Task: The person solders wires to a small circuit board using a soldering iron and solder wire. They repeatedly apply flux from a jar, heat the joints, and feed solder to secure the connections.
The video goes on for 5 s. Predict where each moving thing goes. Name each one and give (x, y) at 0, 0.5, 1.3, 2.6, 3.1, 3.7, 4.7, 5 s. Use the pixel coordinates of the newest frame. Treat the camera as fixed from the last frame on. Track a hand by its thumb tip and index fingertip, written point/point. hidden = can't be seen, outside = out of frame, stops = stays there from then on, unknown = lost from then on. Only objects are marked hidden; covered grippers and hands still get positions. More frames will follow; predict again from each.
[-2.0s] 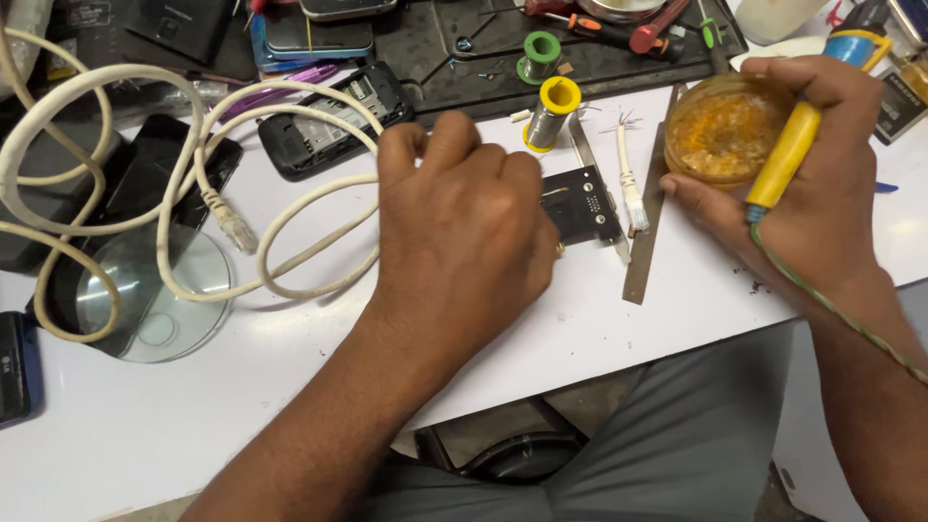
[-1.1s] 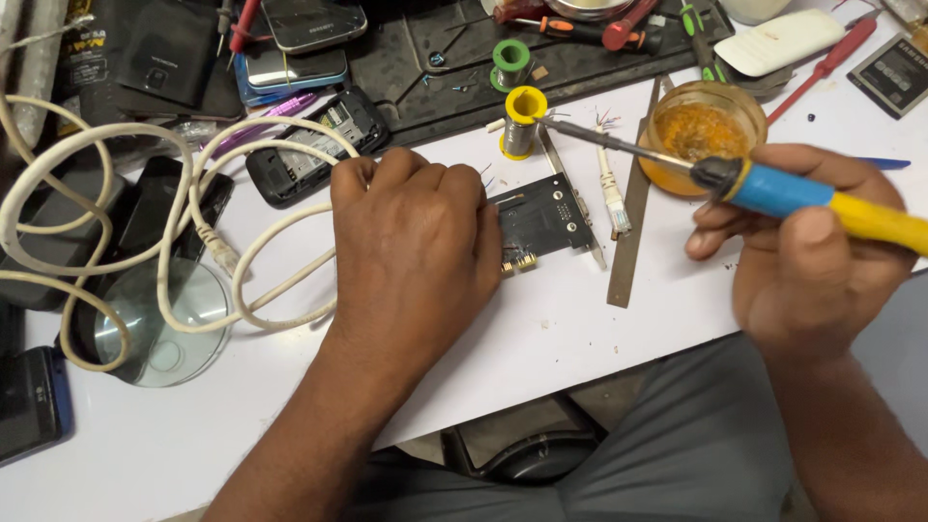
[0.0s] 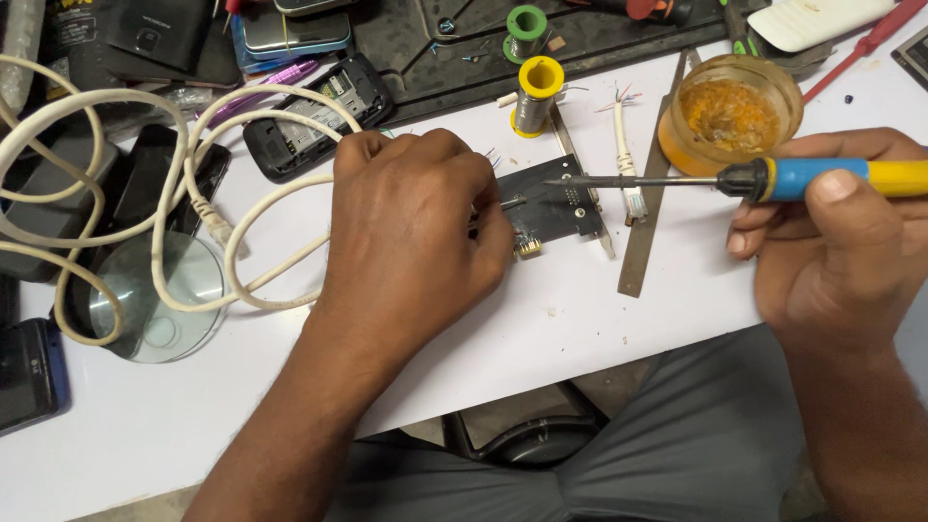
yellow and blue soldering iron: (800, 180) (776, 188) (752, 194) (744, 204) stops
right hand: (826, 189)/(792, 194) (795, 190)/(775, 177) (765, 198)/(749, 186) (753, 210)/(744, 191) (760, 213)/(749, 189) (753, 208)/(743, 187) (763, 216)/(752, 188) (761, 219)/(747, 189)

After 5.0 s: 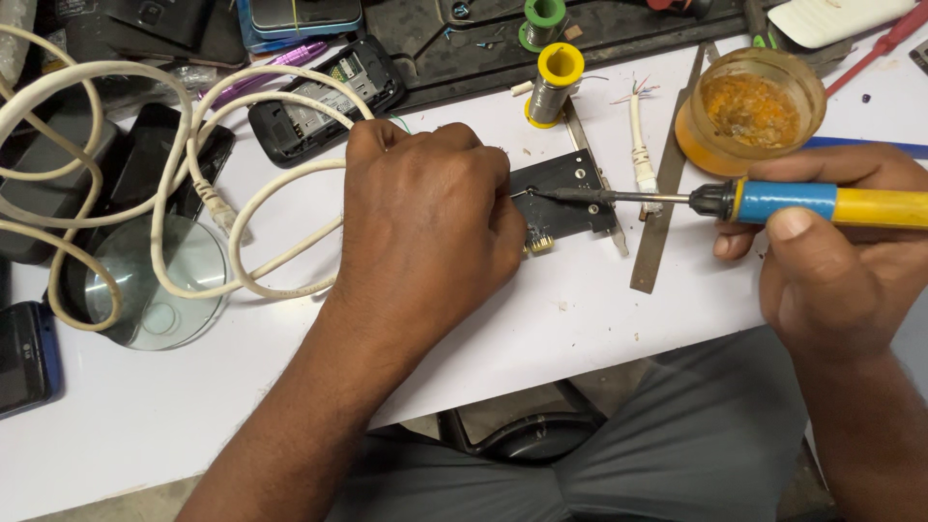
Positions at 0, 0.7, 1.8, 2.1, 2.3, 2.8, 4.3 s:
yellow and blue soldering iron: (776, 202) (770, 198) (780, 199) (777, 195) (771, 195) (771, 198) (830, 178)
right hand: (789, 215)/(774, 185) (779, 205)/(771, 180) (794, 213)/(785, 181) (791, 203)/(784, 180) (782, 197)/(771, 183) (781, 204)/(769, 185) (850, 203)/(823, 181)

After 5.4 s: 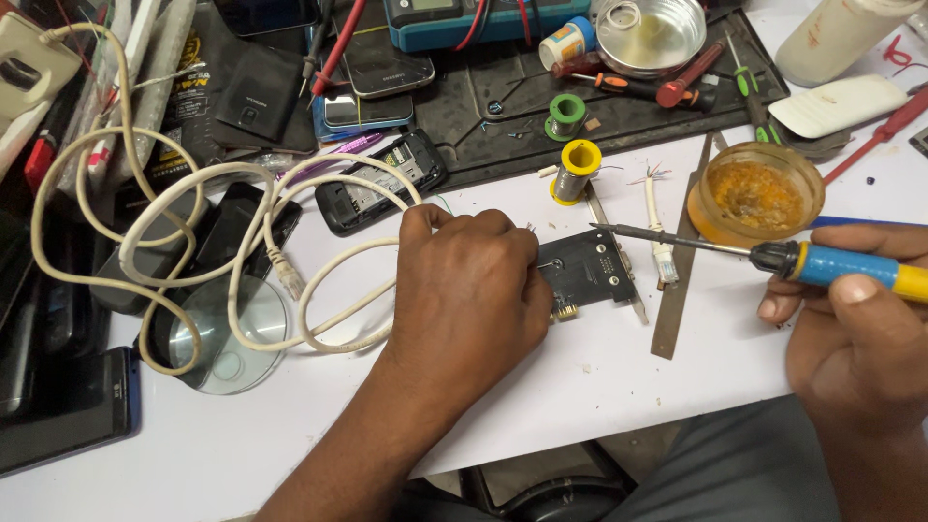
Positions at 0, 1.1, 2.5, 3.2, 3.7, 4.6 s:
black circuit board: (574, 271) (576, 275) (596, 288) (598, 288) (561, 272) (590, 280)
left hand: (527, 275)/(515, 281) (528, 277)/(514, 285) (551, 319)/(536, 322) (557, 321)/(551, 324) (502, 278)/(508, 276) (562, 333)/(570, 322)

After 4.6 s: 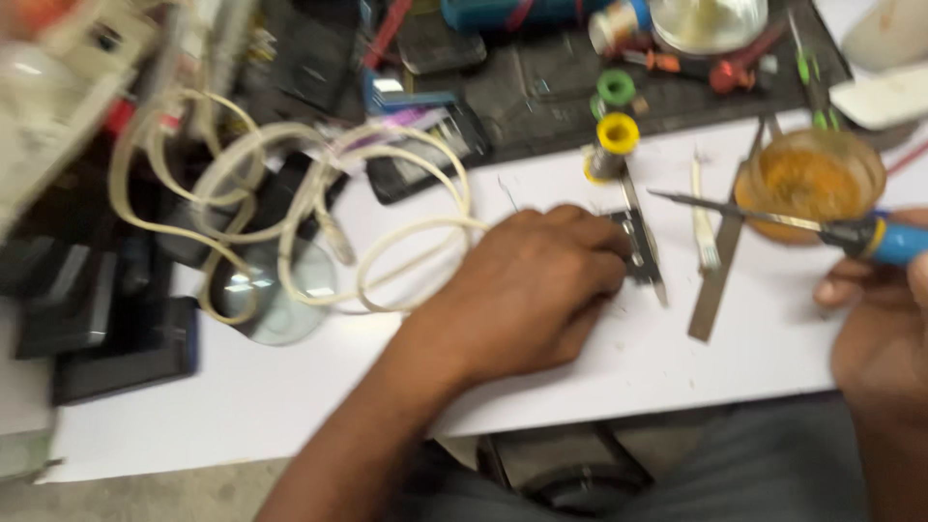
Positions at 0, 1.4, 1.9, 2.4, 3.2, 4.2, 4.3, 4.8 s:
yellow and blue soldering iron: (884, 239) outside outside outside outside (827, 323) (822, 325) (818, 326)
black circuit board: (632, 246) (583, 173) (577, 187) (577, 187) (569, 202) (552, 208) stops
short piece of solder wire: hidden hidden (614, 213) (541, 197) hidden hidden hidden hidden
left hand: (599, 301)/(607, 291) (584, 233)/(581, 223) (581, 219)/(583, 218) (528, 184)/(532, 188) (566, 255)/(562, 241) (555, 259)/(546, 254) stops
right hand: (918, 276)/(881, 261) outside outside outside outside (812, 334)/(832, 283) (808, 339)/(827, 287) (804, 336)/(822, 288)

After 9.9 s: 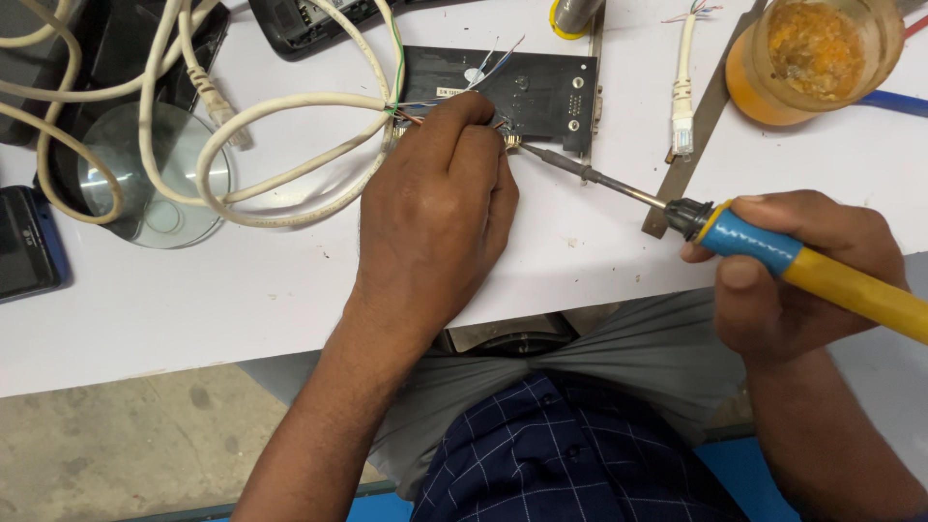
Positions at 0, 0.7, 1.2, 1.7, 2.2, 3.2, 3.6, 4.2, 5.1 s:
yellow and blue soldering iron: (748, 242) (740, 238) (730, 249) (738, 249) (748, 241) (775, 230) (773, 232) (727, 234) (731, 232)
black circuit board: (500, 90) (500, 89) (500, 89) (501, 88) (500, 83) (498, 73) stops
right hand: (734, 253)/(766, 203) (725, 247)/(752, 197) (706, 250)/(741, 210) (714, 250)/(754, 208) (734, 250)/(772, 202) (767, 232)/(800, 189) (762, 242)/(799, 191) (717, 236)/(749, 194) (717, 235)/(746, 188)

